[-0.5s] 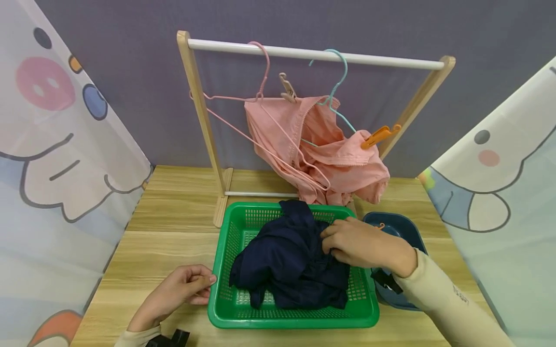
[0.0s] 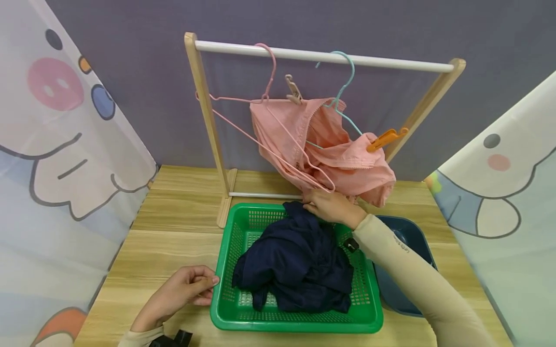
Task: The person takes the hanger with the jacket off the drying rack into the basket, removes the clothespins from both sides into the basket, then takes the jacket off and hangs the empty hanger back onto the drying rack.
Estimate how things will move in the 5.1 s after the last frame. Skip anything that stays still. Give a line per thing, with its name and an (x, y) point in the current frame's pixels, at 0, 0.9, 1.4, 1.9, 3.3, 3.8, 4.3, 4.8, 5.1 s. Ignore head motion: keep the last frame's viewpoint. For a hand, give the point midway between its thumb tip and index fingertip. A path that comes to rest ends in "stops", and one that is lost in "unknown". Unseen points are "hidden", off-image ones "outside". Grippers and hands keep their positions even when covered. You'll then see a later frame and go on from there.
navy blue garment: (294, 263) (295, 268) (291, 267) (292, 267) (311, 275) stops
pink jacket: (320, 154) (320, 154) (320, 154) (320, 154) (320, 156) (327, 152) (347, 162) (388, 196) (404, 202)
teal wire hanger: (333, 113) (333, 113) (333, 113) (333, 113) (333, 115) (339, 105) (378, 119) (429, 177) (465, 191)
orange clothespin: (386, 140) (386, 140) (386, 140) (386, 140) (386, 140) (402, 125) (453, 139) (518, 186) (552, 197)
beige clothespin: (294, 90) (294, 90) (294, 90) (294, 90) (294, 90) (298, 85) (329, 98) (381, 174) (406, 197)
left hand: (213, 290) (214, 289) (214, 290) (214, 286) (252, 217) (252, 211) (253, 198) (319, 177) (356, 200)
right hand: (304, 208) (328, 277) (299, 285) (301, 280) (388, 166) (411, 149) (462, 165) (528, 206) outside

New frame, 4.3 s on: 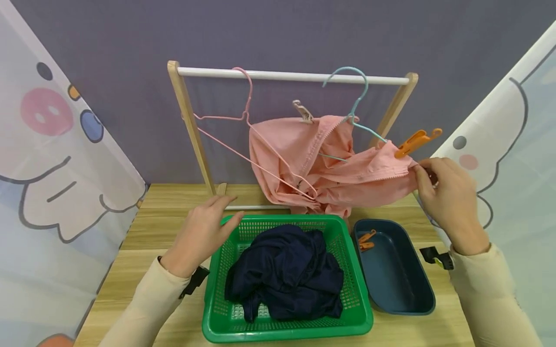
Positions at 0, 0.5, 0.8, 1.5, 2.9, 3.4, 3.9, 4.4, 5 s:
pink jacket: (326, 169) (364, 198) (378, 203) (345, 225) (290, 239) stops
teal wire hanger: (349, 128) (398, 178) (428, 189) (360, 217) (273, 252) stops
orange clothespin: (415, 143) (475, 182) (505, 190) (435, 200) (333, 244) (333, 243) (334, 245) (361, 224) (387, 224)
beige clothespin: (303, 112) (353, 177) (377, 197) (312, 235) (226, 258) stops
left hand: (238, 207) (297, 184) (333, 203) (283, 255) (202, 280) stops
right hand: (425, 166) (485, 199) (516, 202) (458, 221) (349, 251) (340, 239) (342, 243) (370, 227) (394, 225)

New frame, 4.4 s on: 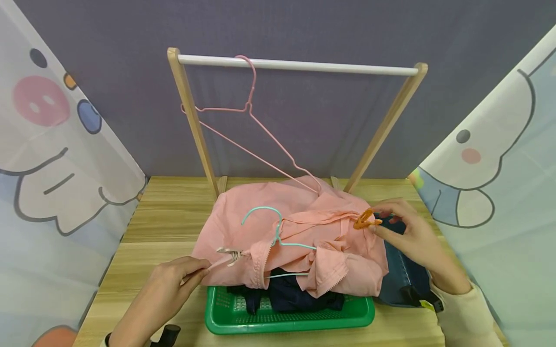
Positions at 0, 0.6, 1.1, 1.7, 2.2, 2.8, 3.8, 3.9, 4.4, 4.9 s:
pink jacket: (294, 236) (294, 236) (292, 236) (292, 235) (295, 225) (296, 225) (291, 235) stops
teal wire hanger: (278, 248) (278, 248) (277, 246) (277, 245) (277, 212) (280, 223) (277, 245) stops
orange clothespin: (366, 220) (390, 220) hidden hidden (387, 236) stops
beige clothespin: (230, 254) (230, 253) (230, 252) (231, 249) (232, 250) (229, 248) (335, 217) (352, 214) (395, 221) hidden
right hand: (374, 223) (397, 221) (401, 222) (346, 228) (238, 257) (224, 254) (337, 226) (355, 220) (401, 222) (404, 226)

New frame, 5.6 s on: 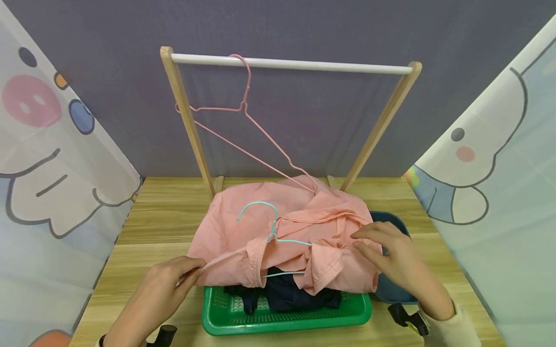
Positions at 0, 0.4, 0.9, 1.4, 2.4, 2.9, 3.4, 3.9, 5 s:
pink jacket: (288, 235) (285, 232) (276, 231) (276, 232) (285, 236) (291, 238) (290, 238) (288, 238) (285, 238)
teal wire hanger: (274, 246) (265, 240) (236, 229) (228, 214) (285, 224) (322, 227) (340, 223) (367, 217) (375, 151)
left hand: (199, 275) (189, 272) (160, 262) (154, 255) (213, 252) (245, 249) (243, 246) (195, 262) (202, 288)
right hand: (358, 245) (333, 250) (348, 236) (359, 243) (372, 239) (353, 226) (375, 222) (403, 215) (412, 151)

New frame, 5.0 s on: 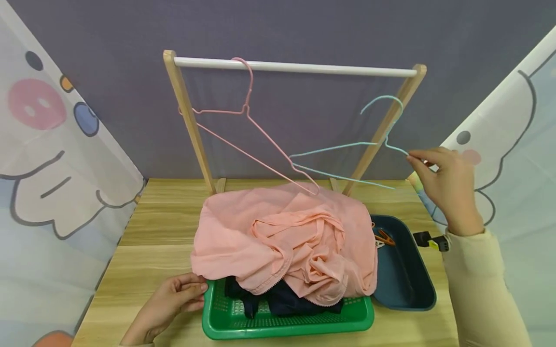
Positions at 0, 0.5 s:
teal wire hanger: (378, 154) (352, 110)
right hand: (415, 155) (386, 107)

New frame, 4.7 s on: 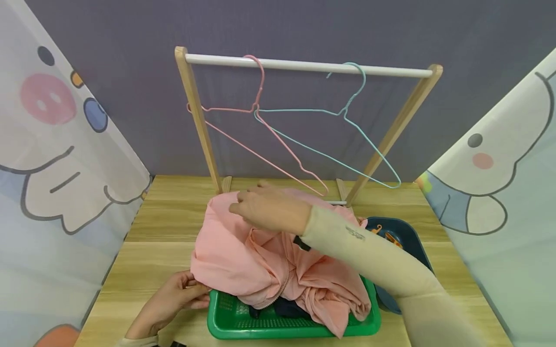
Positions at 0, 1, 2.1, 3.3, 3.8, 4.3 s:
pink jacket: (278, 258) (277, 260) (301, 257) (301, 260) (301, 257) (292, 256)
right hand: (240, 216) (239, 211) (327, 284) (339, 216) (340, 205) (323, 258)

